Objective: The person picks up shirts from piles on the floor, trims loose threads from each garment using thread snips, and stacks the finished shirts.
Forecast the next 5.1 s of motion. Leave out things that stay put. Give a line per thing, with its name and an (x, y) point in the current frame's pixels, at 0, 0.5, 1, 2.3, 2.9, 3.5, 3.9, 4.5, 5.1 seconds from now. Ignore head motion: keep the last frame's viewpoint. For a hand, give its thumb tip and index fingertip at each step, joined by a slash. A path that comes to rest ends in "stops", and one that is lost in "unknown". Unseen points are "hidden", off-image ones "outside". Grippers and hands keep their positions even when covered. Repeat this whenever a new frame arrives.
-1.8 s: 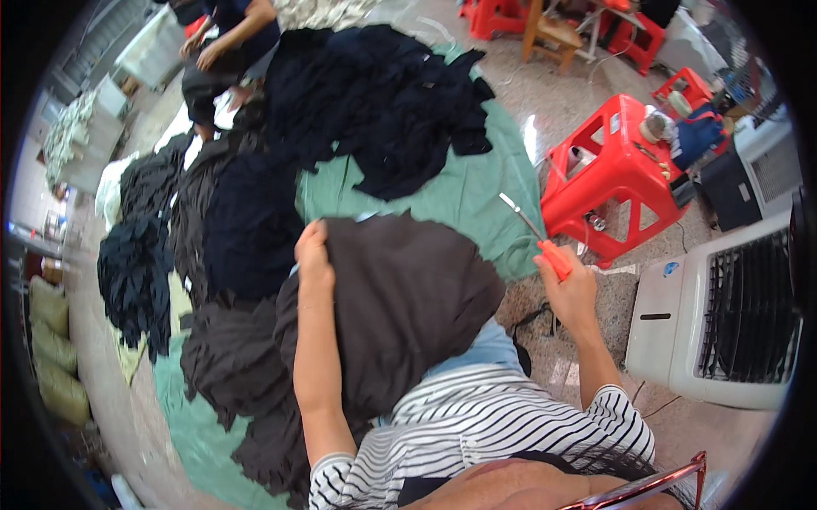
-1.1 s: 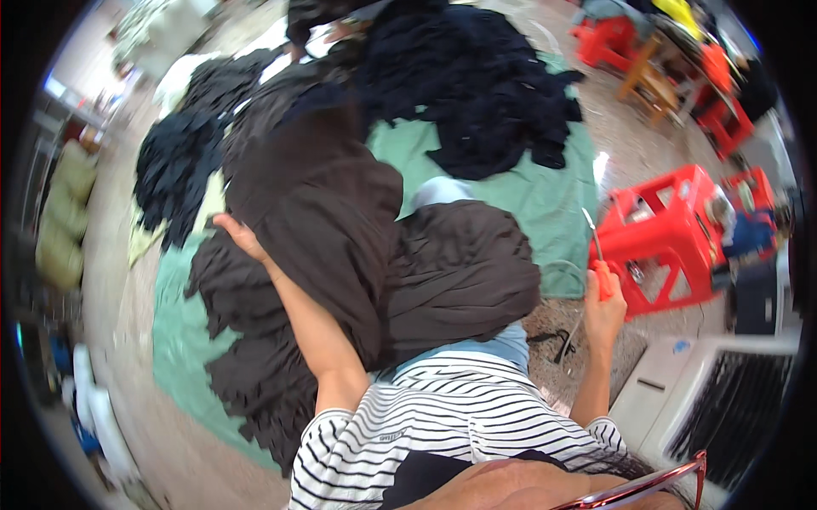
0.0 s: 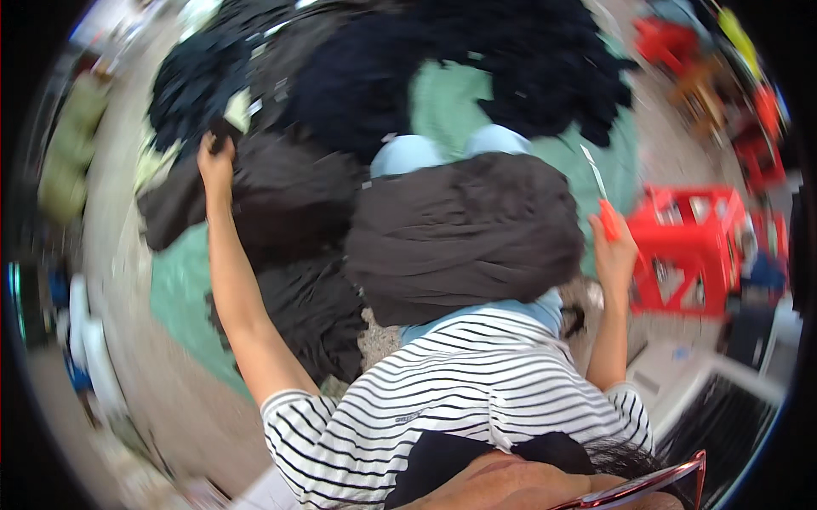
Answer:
orange-handled thread snips: (605, 208) (603, 233) (597, 228) (769, 151) (584, 194) (545, 205) (553, 206) stops
dark grey shirt: (262, 191) (278, 194) stops
dark grey shirt: (462, 236) (485, 233) (481, 224) (564, 151) (474, 216) (455, 219) stops
left hand: (236, 132)/(228, 124) (488, 278)/(486, 262) (470, 274)/(479, 252) (332, 219)/(230, 120) (478, 176)/(477, 170) (529, 178)/(538, 169) (541, 195)/(544, 183) (527, 205)/(535, 194) (524, 194)/(523, 186)
right hand: (598, 221)/(608, 213) (590, 238)/(597, 234) (583, 249)/(595, 218) (738, 143)/(756, 125) (568, 219)/(603, 173) (541, 216)/(566, 192) stops

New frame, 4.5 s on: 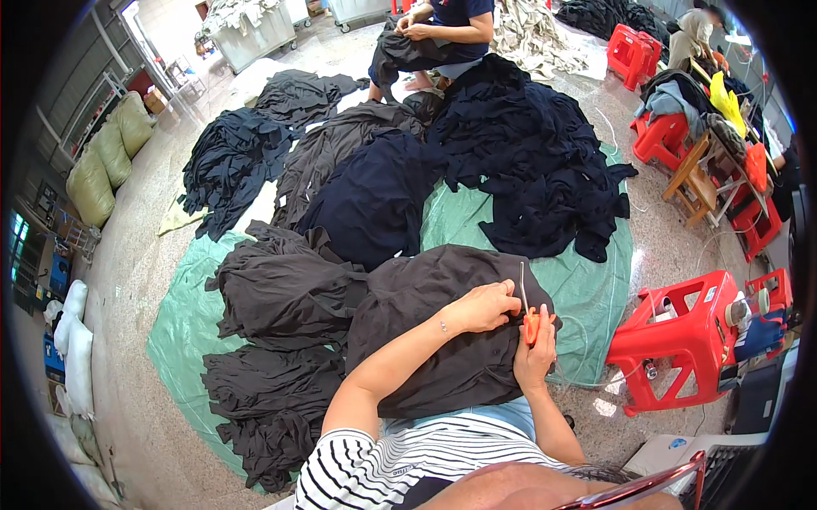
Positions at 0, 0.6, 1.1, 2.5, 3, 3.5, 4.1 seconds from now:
orange-handled thread snips: (530, 317) (530, 317) (531, 319) (539, 314) (555, 317) (555, 334) (547, 318)
dark grey shirt: (440, 334) (444, 332) (447, 334) (445, 330) (452, 334) (459, 328) (443, 332)
left hand: (506, 320)/(514, 310) (505, 311)/(504, 303) (514, 303)/(522, 296) (518, 289)/(522, 285) (515, 292)/(518, 289) (514, 286)/(516, 282) (513, 279)/(516, 277)
right hand: (524, 327)/(546, 305) (524, 329)/(546, 305) (528, 330)/(547, 309) (534, 323)/(552, 304) (546, 327)/(562, 309) (550, 347)/(565, 347) (531, 327)/(541, 310)

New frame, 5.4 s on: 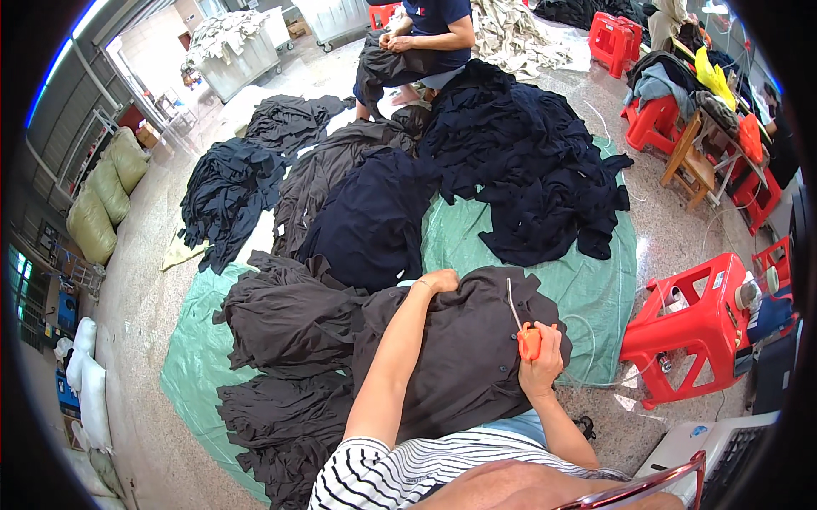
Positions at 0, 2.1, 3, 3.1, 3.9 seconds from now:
left hand: (460, 285)/(456, 286) (468, 279)/(470, 271) (424, 193)/(390, 170) (408, 170)/(366, 150) (471, 281)/(470, 270)

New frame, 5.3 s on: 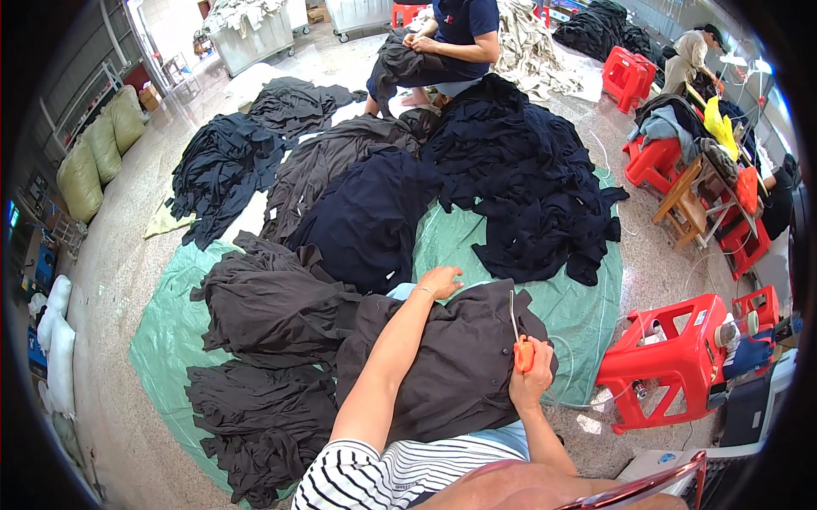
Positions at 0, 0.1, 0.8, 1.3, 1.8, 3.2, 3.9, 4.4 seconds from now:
orange-handled thread snips: (521, 346) (521, 346) (522, 346) (521, 347) (564, 346) (534, 420) (576, 396) (551, 402)
dark grey shirt: (444, 360) (444, 360) (444, 360) (444, 360) (444, 360) (447, 364) (454, 352) (463, 368)
left hand: (461, 285)/(460, 274) (462, 285)/(461, 274) (461, 284)/(460, 272) (462, 286)/(460, 274) (436, 270)/(437, 265) (477, 375)/(478, 371) (497, 413)/(501, 402) (496, 329)/(483, 338)
right hand: (518, 351)/(533, 339) (518, 351)/(532, 339) (519, 351)/(533, 338) (519, 352)/(534, 340) (550, 356)/(567, 345) (531, 435)/(551, 433) (564, 408)/(580, 406) (539, 416)/(559, 408)

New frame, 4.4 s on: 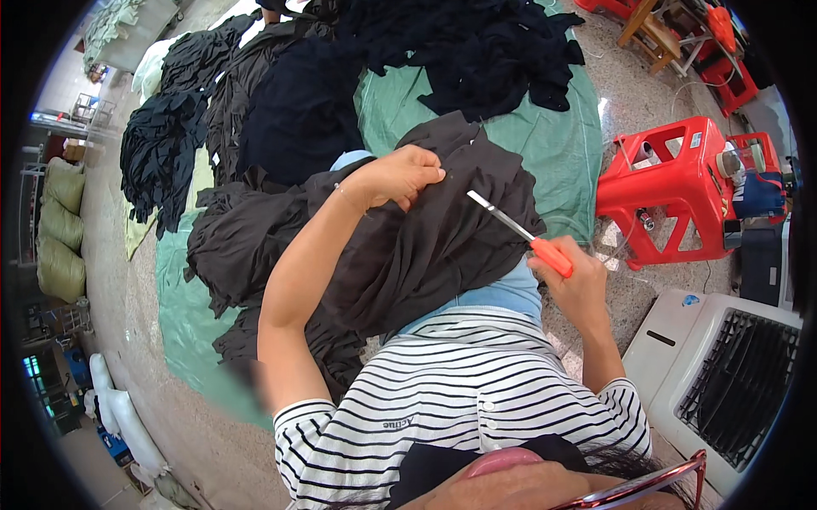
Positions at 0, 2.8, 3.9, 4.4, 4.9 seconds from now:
orange-handled thread snips: (537, 245) (548, 179) (568, 130) (680, 131) (490, 57)
dark grey shirt: (428, 227) (212, 240) (251, 243) stops
dark grey shirt: hidden (419, 245) (444, 214) (484, 217) (434, 234)
left hand: (447, 172)/(436, 187) (92, 226)/(88, 212) (468, 280)/(445, 236) (364, 256)/(359, 251) (328, 248)/(327, 243)
right hand: (527, 263)/(549, 250) (538, 193)/(552, 190) (552, 151)/(562, 135) (651, 131)/(673, 110) (516, 87)/(514, 52)

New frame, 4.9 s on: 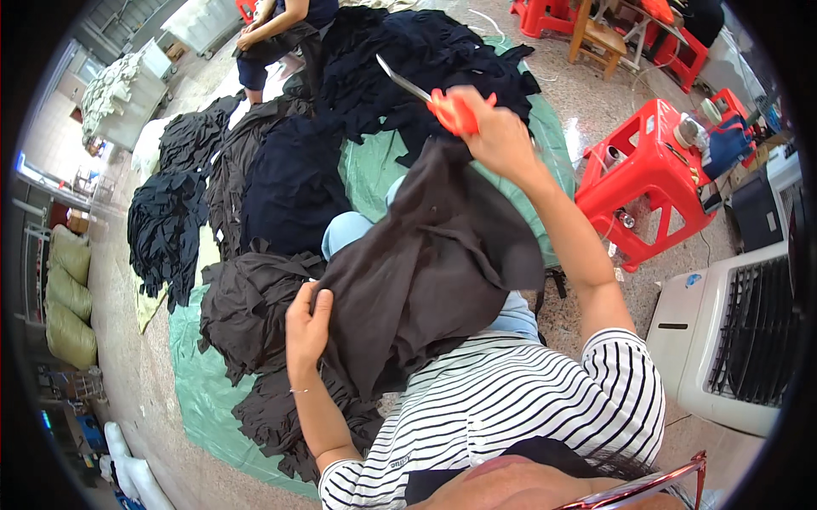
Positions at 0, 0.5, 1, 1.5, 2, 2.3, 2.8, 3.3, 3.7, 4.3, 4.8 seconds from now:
orange-handled thread snips: (439, 105) (498, 232) (522, 217) (512, 256) (487, 255) (489, 246) (487, 232) (516, 248) (513, 266) (519, 259) (512, 249)
dark grey shirt: (419, 268) (406, 278) (416, 276) (421, 283) (423, 277) (424, 272) (429, 274) (426, 279) (434, 275) stops
left hand: (328, 290)/(328, 287) (344, 344)/(322, 332) (340, 330)/(306, 305) (433, 244)/(435, 233) (426, 240)/(426, 236) (426, 234)/(425, 228) (426, 213)/(425, 206) (447, 250)/(439, 237) (444, 238)/(440, 241) (448, 223)/(451, 222) (444, 217)/(448, 215)
right hand: (466, 125)/(458, 95) (482, 277)/(495, 211) (523, 237)/(527, 199) (512, 277)/(524, 244) (490, 271)/(520, 264) (491, 264)/(519, 258) (487, 248)/(516, 245) (515, 265)/(536, 257) (513, 282)/(538, 277) (517, 275)/(543, 272) (510, 265)/(535, 264)

